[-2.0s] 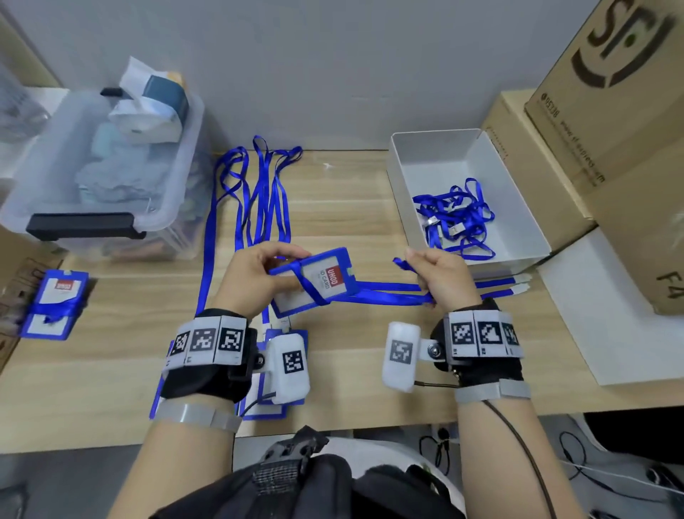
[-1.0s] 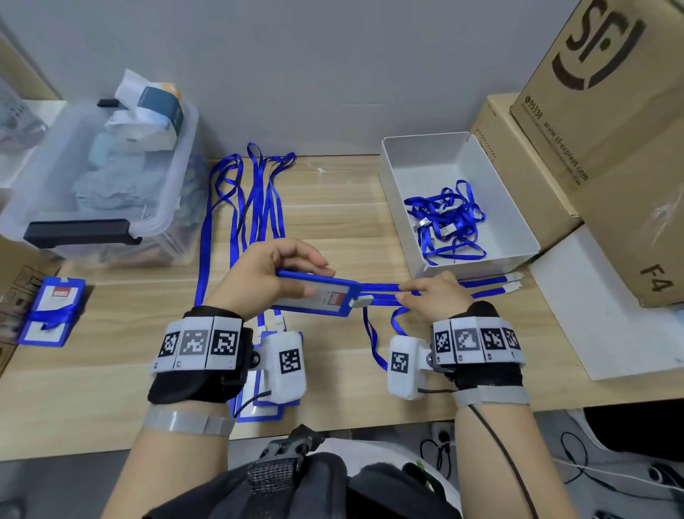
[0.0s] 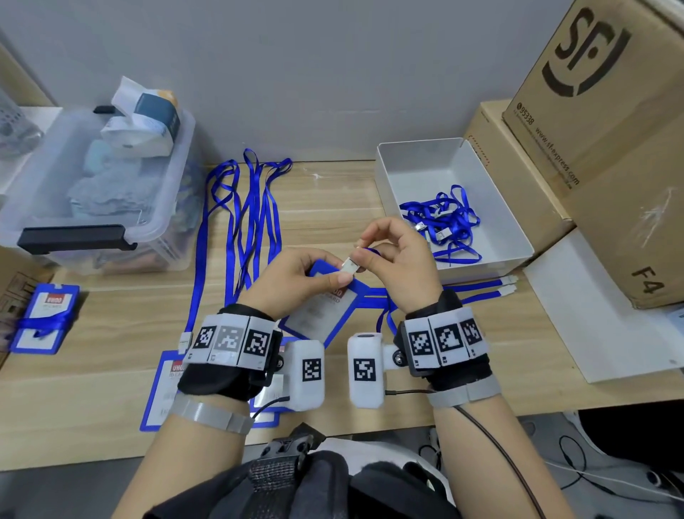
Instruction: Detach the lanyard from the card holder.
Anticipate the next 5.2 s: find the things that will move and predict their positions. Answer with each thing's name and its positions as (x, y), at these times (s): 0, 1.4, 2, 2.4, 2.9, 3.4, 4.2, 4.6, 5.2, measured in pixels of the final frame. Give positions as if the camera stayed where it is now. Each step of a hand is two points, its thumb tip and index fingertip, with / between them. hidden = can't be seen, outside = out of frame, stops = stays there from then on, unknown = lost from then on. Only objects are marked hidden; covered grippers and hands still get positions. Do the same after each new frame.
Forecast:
blue card holder: (323, 308) (318, 296) (319, 303) (325, 305) (322, 302) (317, 302) (335, 298) (373, 258) (380, 225)
blue lanyard with white clip: (383, 308) (357, 317) (359, 318) (367, 309) (361, 315) (359, 316) (350, 217) (381, 181) (375, 165)
left hand: (352, 274)/(352, 274) (333, 262)/(342, 262) (328, 256)/(338, 261) (341, 288)/(344, 267) (338, 287)/(338, 279) (332, 291)/(321, 268) (351, 292)/(359, 245) (388, 244)/(404, 192) (392, 211)/(405, 166)
right hand: (349, 254)/(363, 238) (335, 262)/(338, 255) (339, 246)/(336, 243) (346, 251)/(339, 231) (347, 248)/(348, 226) (340, 247)/(344, 226) (387, 183)/(385, 166) (378, 242)/(362, 225) (380, 235)/(365, 228)

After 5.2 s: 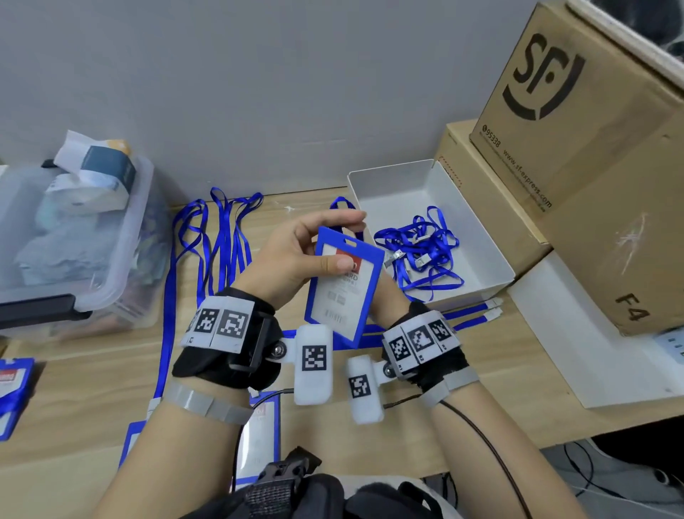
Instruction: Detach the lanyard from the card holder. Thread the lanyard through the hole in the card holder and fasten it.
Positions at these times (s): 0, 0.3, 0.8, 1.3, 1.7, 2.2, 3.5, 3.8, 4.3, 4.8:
blue card holder: (344, 286) (322, 262) (317, 277) (327, 310) (323, 324) (303, 328) (297, 357) (297, 353) (296, 360) (299, 362)
blue lanyard with white clip: (342, 204) (421, 188) (415, 241) (415, 241) (415, 241) (415, 241) hidden hidden hidden hidden
blue lanyard with white clip: (366, 341) (366, 341) (366, 341) (383, 348) (380, 367) (375, 379) (340, 383) (339, 384) (329, 384) (327, 379)
left hand: (355, 269)/(365, 220) (331, 239)/(322, 212) (313, 256)/(320, 254) (324, 284)/(327, 280) (320, 298)/(323, 295) (300, 291)/(295, 275) (304, 314)/(312, 316) (301, 312)/(309, 312) (307, 317)/(316, 332) (307, 315)/(318, 328)
right hand: (352, 279)/(336, 275) (438, 202)/(430, 192) (474, 277)/(499, 273) (449, 343)/(454, 332) (459, 350)/(473, 330) (410, 332)/(410, 321) (326, 301)/(313, 300) (319, 311)/(310, 306) (309, 313)/(300, 284) (307, 304)/(300, 301)

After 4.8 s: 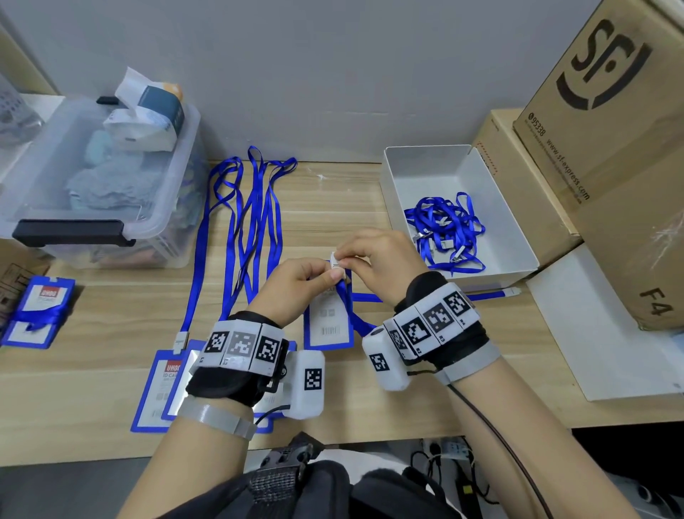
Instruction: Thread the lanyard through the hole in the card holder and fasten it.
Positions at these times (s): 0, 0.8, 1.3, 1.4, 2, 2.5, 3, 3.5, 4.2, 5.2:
blue card holder: (328, 308) (329, 307) (326, 307) (325, 307) (324, 305) (322, 303) (321, 290) (330, 293) stops
blue lanyard with white clip: (358, 320) (359, 321) (357, 321) (356, 321) (356, 322) (360, 320) (376, 325) (373, 328) (378, 329) (383, 330)
left hand: (341, 266)/(349, 280) (336, 267)/(340, 283) (339, 272)/(338, 288) (340, 273)/(333, 291) (337, 271)/(337, 288) (343, 272)/(340, 287) (327, 275)/(307, 238) (337, 274)/(348, 251) (338, 278)/(350, 253) (340, 274)/(353, 248)
right hand: (341, 256)/(334, 253) (340, 270)/(328, 263) (337, 260)/(328, 251) (337, 262)/(327, 250) (339, 249)/(325, 224) (334, 246)/(329, 228) (384, 233)/(378, 242) (361, 256)/(363, 271) (355, 266)/(362, 275) (362, 260)/(365, 270)

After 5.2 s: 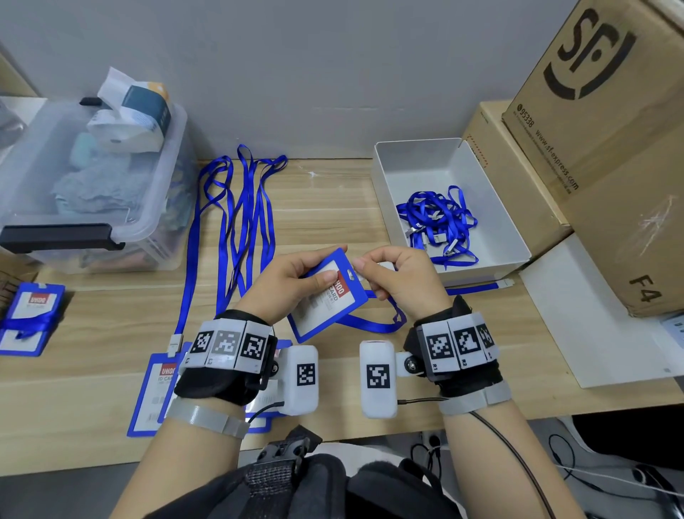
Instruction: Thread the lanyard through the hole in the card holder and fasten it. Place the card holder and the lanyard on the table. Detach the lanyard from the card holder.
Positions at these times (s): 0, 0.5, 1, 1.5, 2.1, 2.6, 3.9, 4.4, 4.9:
blue card holder: (325, 295) (324, 302) (318, 303) (261, 299) (222, 365) (214, 375) stops
blue lanyard with white clip: (376, 325) (375, 327) (375, 326) (351, 263) (295, 252) (269, 224) (232, 228) hidden hidden
blue card holder: (29, 319) (29, 319) (29, 319) (29, 319) (29, 319) (29, 319) (29, 319) (35, 305) (93, 311)
blue lanyard with white clip: (31, 324) (31, 324) (31, 324) (31, 324) (31, 324) (31, 324) (31, 324) (34, 316) (95, 313)
left hand: (333, 271)/(345, 245) (338, 278)/(349, 253) (336, 282)/(346, 260) (263, 276)/(268, 276) (209, 344)/(214, 345) (245, 281)/(228, 247) (214, 250)/(215, 242) (42, 313)/(25, 303) (86, 326)/(81, 317)
right hand: (354, 257)/(358, 267) (338, 277)/(365, 272) (351, 278)/(358, 267) (366, 268)/(362, 261) (318, 211)/(318, 218) (278, 172)/(263, 170) (231, 215)/(226, 210) (97, 304)/(96, 295) (96, 314)/(99, 300)

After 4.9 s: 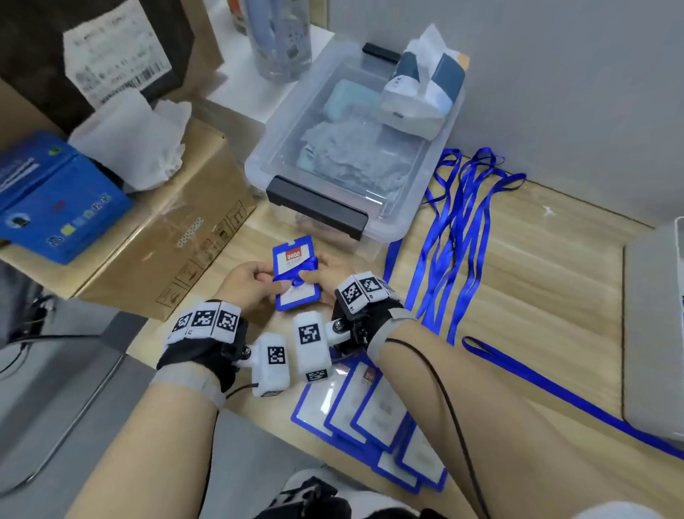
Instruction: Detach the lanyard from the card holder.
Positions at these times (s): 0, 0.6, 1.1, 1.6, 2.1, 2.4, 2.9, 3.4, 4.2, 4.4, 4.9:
blue card holder: (296, 274) (506, 343) (617, 382) (595, 394) (604, 445) (609, 443) (623, 429) (627, 466) (608, 464) (606, 461) (612, 464)
blue lanyard with white clip: (297, 277) (502, 344) (624, 386) outside (649, 495) (646, 496) (638, 495) outside (667, 468) (663, 486) (658, 490)
left hand: (287, 287)/(281, 272) (503, 358)/(504, 344) (604, 372)/(603, 373) (578, 376)/(589, 379) (606, 433)/(657, 409) (625, 442)/(670, 412) (612, 406)/(641, 378) (629, 443)/(643, 435) (634, 432)/(648, 437) (635, 426)/(645, 433) (643, 424)/(661, 438)
right hand: (300, 281)/(301, 263) (507, 332)/(525, 340) (645, 401)/outside outside (666, 428)/(677, 396) (630, 430)/(642, 416) (670, 440)/outside (664, 430)/outside (638, 417)/(643, 409) (639, 418)/(646, 415) (635, 417)/(650, 415)

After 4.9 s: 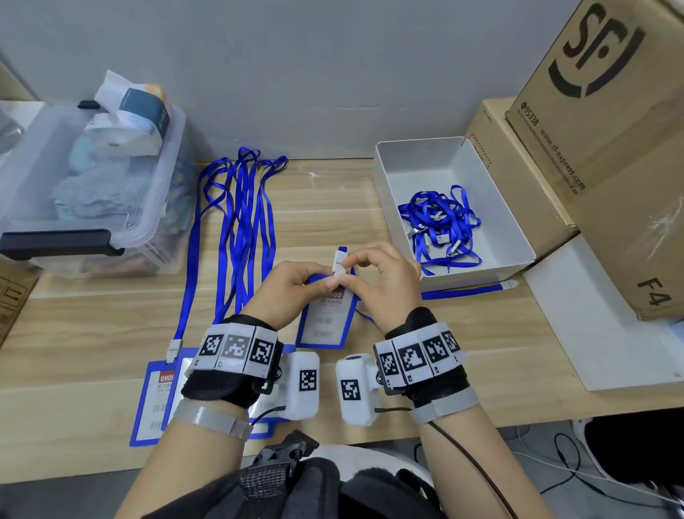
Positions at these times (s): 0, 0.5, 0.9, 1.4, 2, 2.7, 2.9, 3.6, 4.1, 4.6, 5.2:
blue card holder: (327, 311) (326, 313) (324, 313) (334, 314) (336, 303) (328, 307) (325, 305) (332, 298) (353, 282) (325, 271) (363, 223)
blue lanyard with white clip: (362, 311) (365, 315) (364, 318) (370, 322) (370, 322) (370, 324) (369, 323) (370, 323) (361, 240) (361, 267) (383, 242)
left hand: (338, 275)/(348, 277) (338, 273)/(351, 279) (332, 273)/(347, 273) (336, 293)/(342, 282) (333, 291)/(337, 287) (332, 289)/(335, 281) (330, 285)/(333, 279) (329, 288)/(333, 282) (348, 261)/(357, 260) (330, 243)/(331, 245) (364, 187)/(370, 196)
right hand: (334, 274)/(341, 267) (337, 274)/(346, 272) (331, 280)/(341, 283) (341, 263)/(346, 261) (341, 264)/(355, 264) (340, 277)/(344, 270) (336, 286)/(345, 272) (356, 267)/(358, 266) (348, 261)/(346, 255) (403, 209)/(404, 211) (385, 226)/(380, 227)

